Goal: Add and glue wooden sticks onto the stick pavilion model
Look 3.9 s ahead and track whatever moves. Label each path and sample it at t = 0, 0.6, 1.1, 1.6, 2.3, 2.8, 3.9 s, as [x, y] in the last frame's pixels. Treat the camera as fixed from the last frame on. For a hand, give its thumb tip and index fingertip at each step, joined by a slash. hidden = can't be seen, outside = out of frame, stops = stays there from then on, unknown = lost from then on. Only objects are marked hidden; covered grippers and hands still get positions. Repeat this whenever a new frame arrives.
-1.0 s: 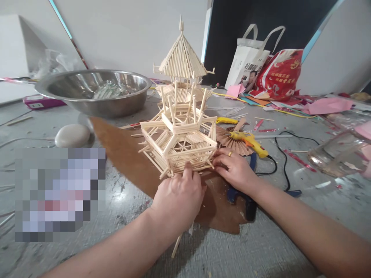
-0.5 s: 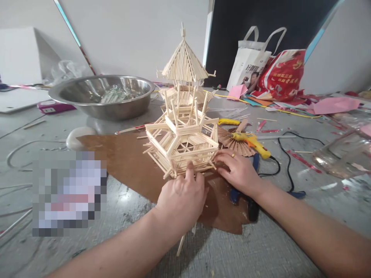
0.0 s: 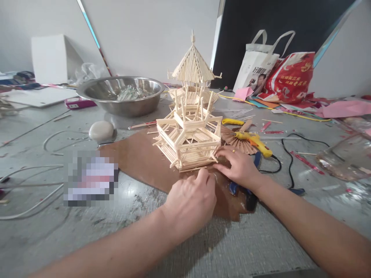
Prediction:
left hand: [209, 187]/[208, 182] [218, 186]/[213, 169] [219, 188]/[216, 172] [223, 190]/[217, 174] [223, 191]/[215, 171] [221, 190]/[215, 169] unknown

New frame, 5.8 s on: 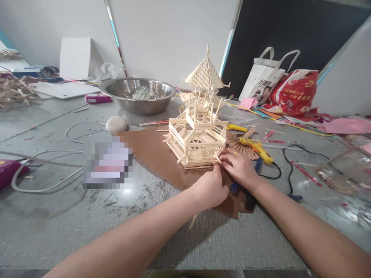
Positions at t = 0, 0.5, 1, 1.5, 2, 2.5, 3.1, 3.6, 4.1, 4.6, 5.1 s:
hexagonal wooden stick pavilion model: [198, 137] [198, 137] [198, 137] [198, 137] [198, 137] [198, 137] [199, 134] [197, 133] [198, 133] [198, 132] [196, 129]
right hand: [222, 160]/[219, 161] [222, 159]/[219, 161] [222, 160]/[219, 161] [222, 161]/[220, 159] [227, 161]/[229, 161] [240, 149]/[236, 150] [223, 142]/[223, 152] [216, 151]/[222, 153] [218, 152]/[223, 152] [217, 153]/[223, 153] [217, 149]/[219, 154]

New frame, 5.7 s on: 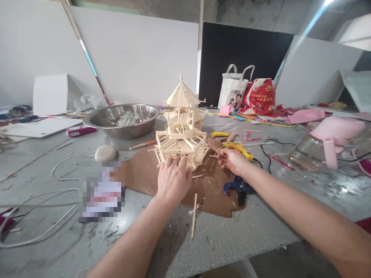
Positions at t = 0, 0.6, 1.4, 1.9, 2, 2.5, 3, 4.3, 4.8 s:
left hand: [187, 169]/[187, 162] [187, 169]/[187, 163] [186, 169]/[186, 163] [186, 169]/[187, 163] [185, 169]/[186, 163] [182, 165]/[181, 163] [185, 164]/[186, 163] [186, 164]/[183, 172] [184, 165]/[184, 171]
right hand: [220, 152]/[222, 154] [209, 154]/[212, 158] [213, 154]/[214, 163] [197, 172]/[196, 169] [196, 171]/[196, 170] [209, 165]/[214, 174] [215, 160]/[219, 168] [200, 138]/[203, 143] [203, 172]/[202, 165]

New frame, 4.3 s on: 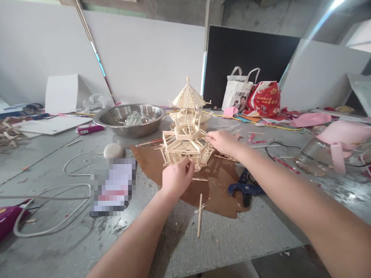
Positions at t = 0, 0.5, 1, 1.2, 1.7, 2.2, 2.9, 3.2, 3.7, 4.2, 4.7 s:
left hand: [192, 163]/[189, 171] [191, 164]/[190, 170] [191, 164]/[189, 169] [191, 165]/[189, 169] [191, 165]/[189, 170] [190, 165]/[189, 170] [190, 165]/[189, 170] [190, 165]/[190, 170] [191, 166]/[190, 171] [190, 165]/[188, 171] [212, 178]/[212, 167]
right hand: [207, 138]/[208, 143] [208, 172]/[207, 165] [209, 167]/[210, 172] [211, 169]/[215, 176] [228, 145]/[228, 147] [212, 143]/[213, 146] [211, 164]/[212, 163] [212, 160]/[213, 165] [232, 167]/[243, 175] [219, 143]/[218, 144] [225, 163]/[209, 167]

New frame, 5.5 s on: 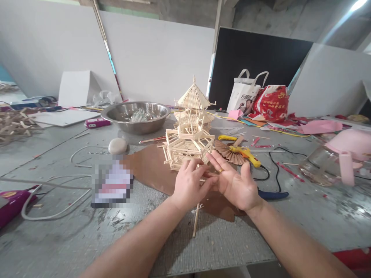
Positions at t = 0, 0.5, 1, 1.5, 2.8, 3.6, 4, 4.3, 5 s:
left hand: [214, 178]/[211, 171] [212, 173]/[213, 179] [193, 158]/[191, 170] [199, 168]/[199, 171] [194, 181]/[193, 184] [188, 160]/[187, 166] [185, 160]/[184, 158] [183, 159]/[181, 159] [182, 159]/[184, 157]
right hand: [247, 160]/[211, 152] [242, 164]/[207, 157] [260, 152]/[238, 151] [267, 183]/[307, 166] [204, 173]/[205, 173] [236, 160]/[238, 166] [225, 160]/[226, 161] [197, 151]/[195, 153] [175, 149]/[178, 148]

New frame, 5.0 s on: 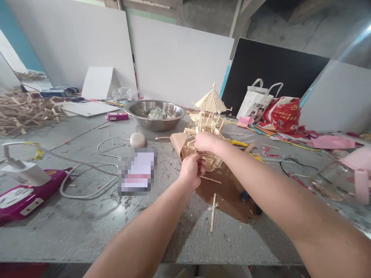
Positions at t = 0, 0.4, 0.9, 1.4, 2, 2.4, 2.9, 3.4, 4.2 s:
left hand: [203, 156]/[204, 155] [202, 159]/[204, 155] [186, 147]/[186, 143] [188, 140]/[193, 141] [193, 144]/[196, 153] [192, 145]/[194, 150] [184, 140]/[184, 139] stops
right hand: [194, 146]/[196, 147] [209, 135]/[212, 146] [241, 163]/[242, 160] [222, 148]/[222, 147] [228, 147]/[223, 146] [235, 153]/[233, 152] [236, 160]/[232, 157] [229, 162]/[231, 158] [235, 140]/[234, 142]

